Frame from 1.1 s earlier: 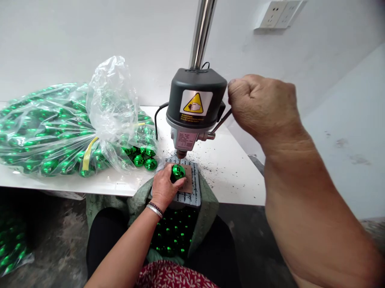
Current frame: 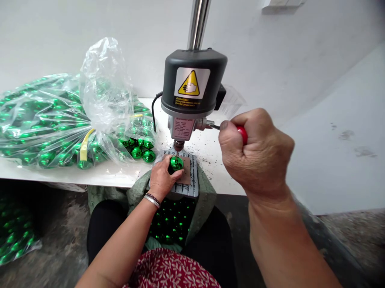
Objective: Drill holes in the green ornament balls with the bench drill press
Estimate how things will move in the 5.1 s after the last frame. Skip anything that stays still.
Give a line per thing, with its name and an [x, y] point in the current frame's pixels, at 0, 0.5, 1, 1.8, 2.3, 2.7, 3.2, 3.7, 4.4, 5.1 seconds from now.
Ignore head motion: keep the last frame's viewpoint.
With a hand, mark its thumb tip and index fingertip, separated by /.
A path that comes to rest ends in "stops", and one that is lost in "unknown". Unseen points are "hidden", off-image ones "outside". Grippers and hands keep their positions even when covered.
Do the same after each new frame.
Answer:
drill press lever with red knob: [233, 132] [227, 144] [235, 127] [243, 105] [243, 106] [242, 109] [241, 105] [245, 105] stops
shiny green ornament ball: [149, 156] [149, 156] [149, 156] [149, 157] [146, 165] [160, 167] [168, 163] [170, 163] [172, 159] [172, 160]
left hand: [180, 170]/[173, 159] [180, 170]/[174, 159] [180, 171]/[175, 161] [151, 158]/[147, 148] [147, 168]/[142, 157] [161, 173]/[157, 157] [171, 166]/[168, 155] [171, 170]/[170, 157] [175, 164]/[172, 156] [176, 165]/[173, 156]
right hand: [224, 122]/[226, 134] [224, 137]/[220, 143] [228, 119]/[227, 126] [235, 88]/[236, 100] [235, 89]/[235, 102] [234, 91]/[237, 103] [222, 91]/[231, 100] [240, 87]/[246, 103] [232, 88]/[244, 102] [235, 88]/[247, 98]

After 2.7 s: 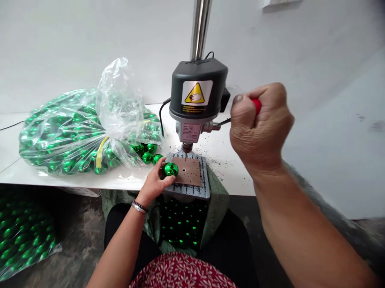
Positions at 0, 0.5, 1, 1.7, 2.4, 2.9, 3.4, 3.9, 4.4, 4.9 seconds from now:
drill press lever with red knob: [247, 111] [246, 108] [249, 108] [248, 107] [248, 107] [249, 107] [247, 123] [242, 137] [234, 152] [248, 104]
shiny green ornament ball: [170, 170] [178, 166] [179, 166] [181, 163] [182, 163] [185, 166] [185, 166] [184, 166] [185, 167] [184, 172]
left hand: [172, 176]/[167, 160] [181, 169]/[177, 159] [181, 173]/[179, 161] [185, 166]/[181, 159] [186, 168]/[182, 159] [189, 173]/[186, 159] [189, 174]/[187, 160] [189, 174]/[186, 160] [188, 174]/[187, 162] [187, 181]/[185, 165]
right hand: [238, 96]/[242, 106] [227, 96]/[236, 103] [243, 93]/[250, 106] [235, 93]/[249, 105] [238, 93]/[250, 101] [234, 95]/[250, 105] [234, 111]/[244, 122] [228, 128]/[229, 131] [224, 150]/[224, 153] [234, 89]/[238, 98]

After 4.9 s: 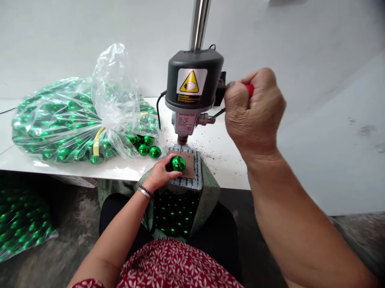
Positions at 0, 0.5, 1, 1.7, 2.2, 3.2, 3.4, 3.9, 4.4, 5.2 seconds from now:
drill press lever with red knob: [242, 96] [245, 96] [244, 95] [242, 95] [243, 93] [237, 120] [234, 125] [231, 133] [225, 141] [241, 98]
shiny green ornament ball: [155, 152] [155, 152] [157, 153] [167, 157] [175, 157] [180, 158] [179, 158] [180, 158] [180, 158] [178, 174]
left hand: [180, 172]/[180, 158] [153, 153]/[152, 142] [161, 159]/[158, 147] [171, 158]/[170, 150] [179, 162]/[175, 152] [184, 165]/[182, 153] [184, 165]/[180, 151] [184, 166]/[180, 151] [185, 166]/[182, 154] [177, 185]/[183, 167]
right hand: [230, 79]/[233, 89] [237, 80]/[235, 94] [233, 82]/[237, 92] [226, 83]/[237, 91] [225, 81]/[244, 87] [225, 113]/[228, 122] [222, 116]/[226, 125] [222, 124]/[223, 133] [220, 136]/[217, 138] [231, 85]/[235, 95]

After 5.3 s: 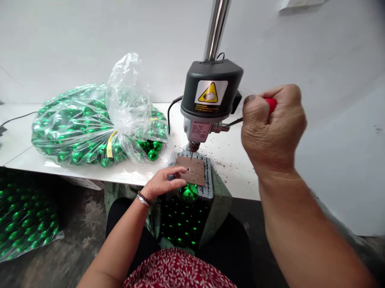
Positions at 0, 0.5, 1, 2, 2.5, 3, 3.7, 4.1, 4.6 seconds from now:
drill press lever with red knob: [262, 109] [261, 110] [261, 111] [258, 109] [258, 109] [258, 110] [253, 138] [245, 149] [239, 158]
shiny green ornament ball: [153, 155] [158, 156] [174, 163] [182, 163] [188, 164] [193, 165] [192, 164] stops
left hand: [183, 181]/[186, 171] [160, 161]/[156, 149] [173, 161]/[176, 161] [183, 168]/[178, 158] [187, 170]/[184, 157] [191, 172]/[188, 155] [192, 174]/[191, 158] stops
right hand: [251, 93]/[253, 105] [249, 99]/[253, 106] [244, 99]/[252, 107] [243, 96]/[252, 106] [242, 97]/[253, 107] [240, 99]/[251, 105] [241, 132]/[243, 136] [237, 142]/[235, 144] [230, 152]/[230, 154]

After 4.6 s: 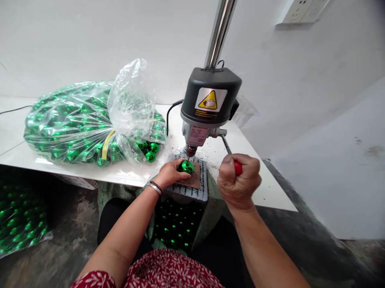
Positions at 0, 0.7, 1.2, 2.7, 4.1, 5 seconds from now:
drill press lever with red knob: [234, 162] [256, 124] [255, 127] [252, 126] [260, 134] [259, 134]
shiny green ornament ball: [186, 168] [189, 219] hidden hidden hidden hidden
shiny green ornament ball: [150, 156] [150, 156] [158, 157] [185, 165] stops
left hand: [189, 176]/[187, 161] [159, 160]/[162, 155] [160, 163]/[156, 151] [188, 175]/[187, 161] [189, 177]/[190, 162] [191, 177]/[191, 162]
right hand: [226, 156]/[226, 159] [242, 116]/[249, 120] [242, 118]/[247, 123] [240, 111]/[238, 121] [240, 128]/[246, 132] [241, 128]/[246, 132]

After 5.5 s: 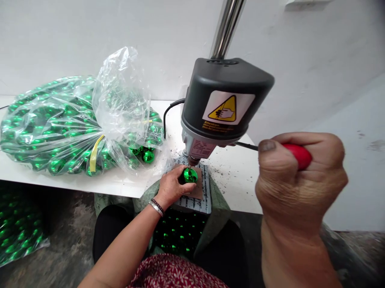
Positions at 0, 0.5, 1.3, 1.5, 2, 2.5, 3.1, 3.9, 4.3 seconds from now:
drill press lever with red knob: [286, 154] [287, 154] [283, 152] [281, 151] [279, 150] [281, 151] [278, 163] [264, 180] [255, 183]
shiny green ornament ball: [189, 176] [185, 174] [182, 169] [182, 169] [179, 171] [184, 172] [186, 174] stops
left hand: [193, 184]/[191, 174] [188, 180]/[186, 170] [185, 170]/[183, 165] [185, 171]/[182, 165] [183, 173]/[180, 165] [188, 180]/[186, 164] [190, 183]/[189, 169] stops
right hand: [266, 143]/[269, 151] [266, 143]/[268, 150] [267, 134]/[261, 143] [266, 134]/[257, 141] [267, 130]/[263, 143] [263, 134]/[266, 145] [259, 151]/[265, 160] [245, 167]/[249, 173] [239, 172]/[241, 181]

